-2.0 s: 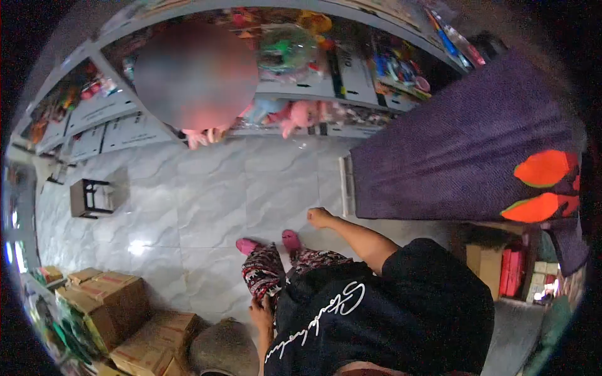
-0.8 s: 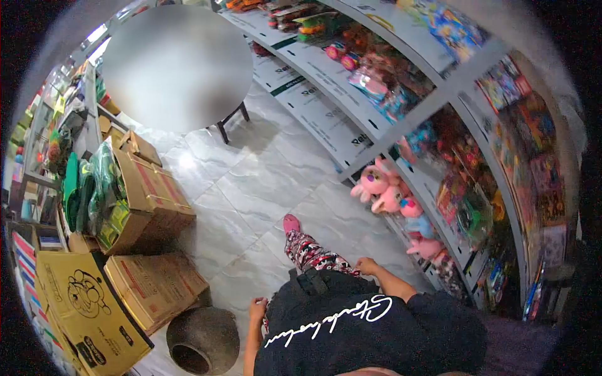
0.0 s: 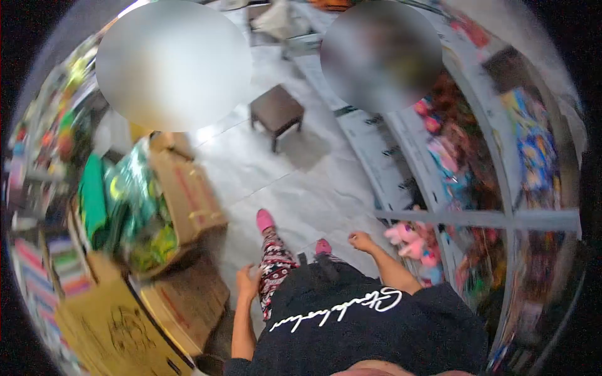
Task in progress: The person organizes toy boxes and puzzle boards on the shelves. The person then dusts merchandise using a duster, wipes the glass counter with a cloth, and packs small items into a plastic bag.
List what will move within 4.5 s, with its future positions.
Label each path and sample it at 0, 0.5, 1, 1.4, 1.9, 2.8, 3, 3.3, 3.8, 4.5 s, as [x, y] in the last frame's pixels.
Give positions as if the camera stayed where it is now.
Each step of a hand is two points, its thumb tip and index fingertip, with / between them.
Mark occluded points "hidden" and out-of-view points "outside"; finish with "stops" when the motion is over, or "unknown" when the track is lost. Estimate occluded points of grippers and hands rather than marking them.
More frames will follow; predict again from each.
multicolored feather duster: hidden [64, 130] [64, 130] [64, 130] [64, 130] [64, 130] [62, 131] [54, 123] [104, 44] [186, 37]
left hand: [263, 272]/[254, 264] [152, 209]/[155, 210] [240, 165]/[239, 163] [271, 125]/[266, 126] [245, 136]/[237, 140] [75, 91]/[66, 93] [71, 111]/[58, 114] [59, 106]/[58, 101] [101, 44]/[94, 35] [105, 60]/[92, 72]
right hand: [348, 242]/[349, 240] [330, 217]/[334, 216] [344, 197]/[345, 201] [373, 95]/[373, 97] [385, 51]/[381, 57] [229, 79]/[231, 78] [215, 73]/[216, 74] [174, 42]/[173, 41] [134, 38]/[131, 36] [200, 43]/[203, 41]

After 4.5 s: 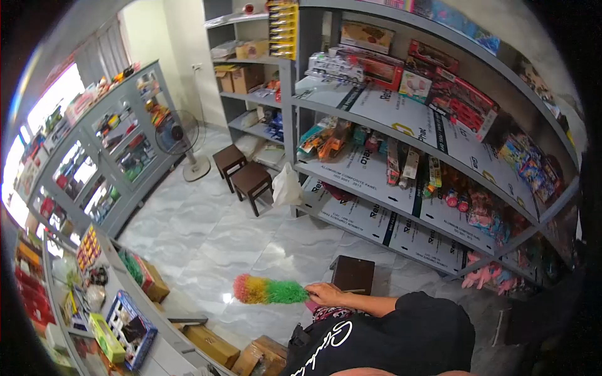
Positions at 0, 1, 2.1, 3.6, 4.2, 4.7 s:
multicolored feather duster: [271, 290] [254, 284] [213, 298] [441, 174] [468, 137] [460, 129]
boxed toy ambulance: hidden outside [185, 368] [370, 122] [424, 109] [429, 103]
left hand: [170, 350]/[161, 365] [183, 371]/outside outside [325, 136]/[367, 88] [412, 91]/[439, 84] [421, 85]/[443, 83]
right hand: [311, 297]/[306, 291] [290, 276]/[288, 273] [245, 315]/[247, 319] [385, 172]/[371, 161] [434, 116]/[432, 118] [434, 107]/[432, 108]

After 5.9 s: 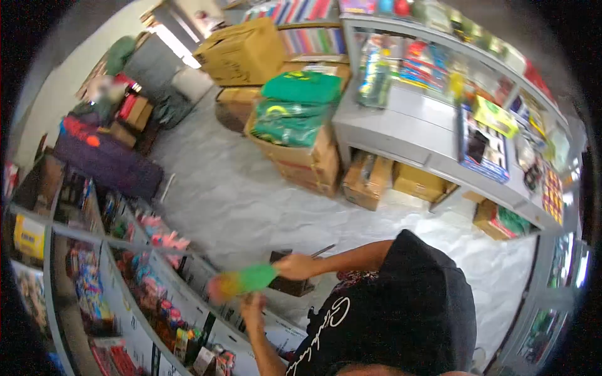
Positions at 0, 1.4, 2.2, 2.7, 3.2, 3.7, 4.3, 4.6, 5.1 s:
multicolored feather duster: [245, 281] [417, 87] hidden hidden hidden hidden hidden hidden hidden
green toy truck in clear bag with blue header: [374, 73] [371, 63] [311, 129] [255, 286] [251, 355] [260, 373] outside stops
left hand: [255, 294]/[249, 287] [380, 94]/[354, 97] [298, 153]/[303, 151] [256, 317]/[257, 309] outside outside [294, 374]/[296, 370] [282, 325]/[272, 319] [240, 265]/[239, 262]
right hand: [279, 275]/[273, 270] [424, 102]/[426, 94] [365, 109]/[357, 112] [266, 222]/[255, 231] [251, 323]/[248, 326] [263, 361]/[254, 358] [274, 372]/[262, 367] [283, 315]/[279, 325] [241, 189]/[243, 190]

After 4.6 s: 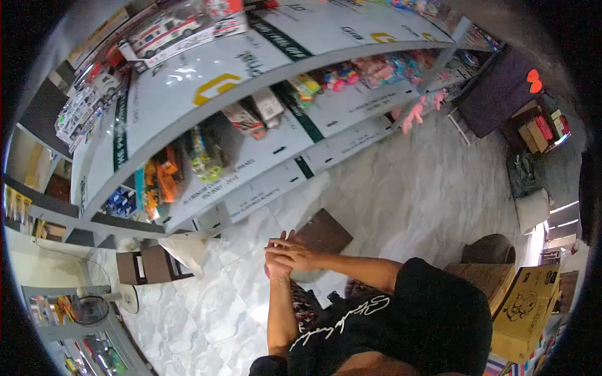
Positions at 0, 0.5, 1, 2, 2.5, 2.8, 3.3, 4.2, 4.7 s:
bagged colorful toys with green header card: [304, 87] [304, 87] [304, 87] [295, 82] [279, 98] [283, 100] [293, 95] [299, 101] [299, 101]
left hand: [267, 242]/[280, 233] [363, 225]/[367, 225] [350, 217]/[352, 216] [426, 257]/[429, 255] [397, 248]/[396, 248] [399, 248]/[397, 249] [398, 242]/[397, 244] [389, 246]/[388, 248] [398, 255]/[396, 257]
right hand: [278, 262]/[269, 248] [431, 254]/[428, 252] [432, 203]/[430, 203] [293, 102]/[300, 94] [284, 115]/[284, 109] [291, 125]/[286, 107] [290, 75]/[286, 86] [344, 109]/[339, 105] [443, 167]/[441, 163]

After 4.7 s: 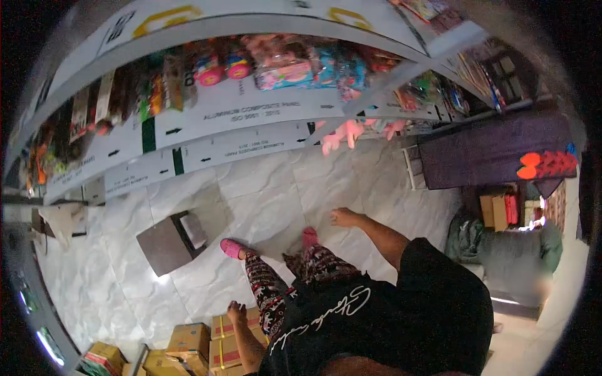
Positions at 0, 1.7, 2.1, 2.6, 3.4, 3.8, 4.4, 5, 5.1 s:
left hand: [232, 301]/[232, 300] [395, 159]/[396, 155] [420, 137]/[416, 134] [458, 125]/[453, 122] [486, 99]/[487, 89] [476, 86]/[475, 73] [480, 84]/[480, 74] [484, 81]/[481, 67] [483, 80]/[479, 67]
right hand: [330, 227]/[332, 219] [443, 176]/[440, 177] [475, 127]/[471, 124] [492, 115]/[489, 109] [480, 89]/[480, 78] [483, 92]/[484, 83] [489, 92]/[488, 84] [462, 21]/[466, 10] [457, 18]/[462, 7]

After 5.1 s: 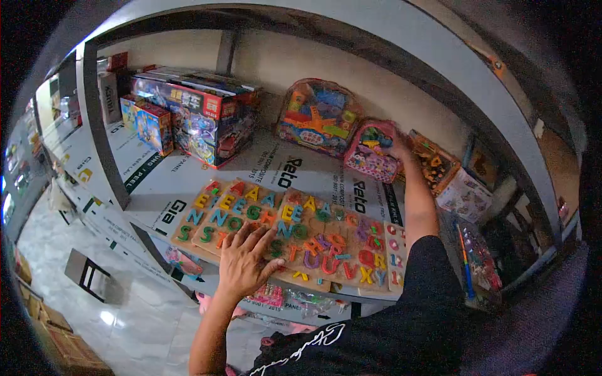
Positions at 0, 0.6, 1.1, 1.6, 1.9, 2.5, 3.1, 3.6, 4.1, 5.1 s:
pink toy backpack: [374, 150] [378, 154] [368, 174] [190, 252] [126, 331] [350, 160] [377, 152] [389, 150] [389, 150] hidden
orange-trimmed clear toy backpack: [318, 118] [318, 118] [318, 118] [318, 118] [318, 118] [318, 118] [318, 118] [318, 117] [315, 120] [317, 131]
left hand: [283, 260]/[271, 228] [286, 262]/[275, 236] [254, 289]/[248, 262] [181, 324]/[122, 291] [139, 355]/[87, 324] [211, 340]/[197, 327] [226, 337]/[211, 331] [221, 352]/[208, 349] [222, 359]/[212, 357] unknown
right hand: [376, 151]/[392, 128] [385, 177]/[395, 160] [383, 181]/[396, 161] [246, 254]/[226, 238] [134, 344]/[115, 338] [361, 161]/[362, 134] [383, 149]/[384, 126] [340, 111]/[355, 92] [329, 113]/[348, 97] [343, 116]/[352, 100]

